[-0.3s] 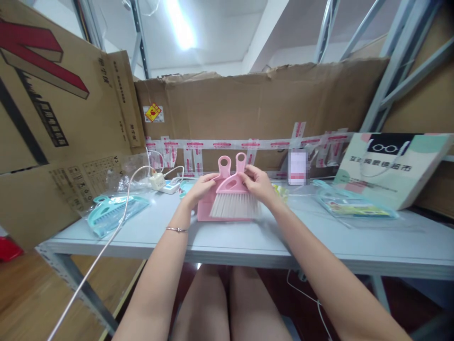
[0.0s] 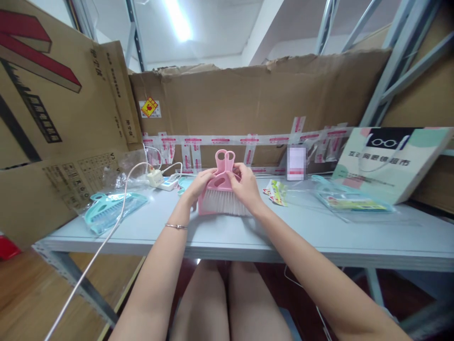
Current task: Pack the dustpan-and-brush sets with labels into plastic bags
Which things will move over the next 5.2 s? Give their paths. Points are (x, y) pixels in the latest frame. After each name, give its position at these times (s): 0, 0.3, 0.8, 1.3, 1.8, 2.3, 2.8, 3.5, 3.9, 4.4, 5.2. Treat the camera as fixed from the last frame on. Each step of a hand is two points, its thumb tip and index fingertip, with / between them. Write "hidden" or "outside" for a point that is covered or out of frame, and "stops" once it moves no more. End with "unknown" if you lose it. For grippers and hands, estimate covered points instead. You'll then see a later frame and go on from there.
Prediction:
pink dustpan: (219, 190) (223, 196) (226, 194) (225, 193) (224, 192) (225, 192) (222, 182) (221, 176) (221, 174) (223, 177) (231, 184)
pink brush with white bristles: (226, 189) (224, 198) (226, 194) (224, 193) (224, 192) (225, 191) (222, 181) (221, 174) (221, 172) (223, 175) (231, 181)
yellow-green label card: (277, 191) (277, 191) (277, 191) (277, 191) (277, 191) (275, 192) (265, 160) (226, 178) (228, 178) (230, 180) (238, 182)
left hand: (217, 177)/(226, 174) (230, 179)/(227, 183) (226, 175)/(222, 184) (226, 176)/(218, 185) (222, 174)/(215, 184) (222, 175)/(214, 184) (213, 168)/(215, 175) (213, 164)/(221, 167) (222, 178)/(220, 171) (223, 179)/(221, 172) (123, 156)/(126, 152)
right hand: (228, 172)/(229, 171) (229, 171)/(229, 170) (229, 175)/(228, 182) (227, 175)/(227, 183) (269, 183)/(273, 186) (274, 199)/(280, 205) (254, 175)/(253, 175) (219, 193)/(217, 190) (219, 198)/(215, 194) (227, 191)/(227, 183) (238, 181)/(239, 177)

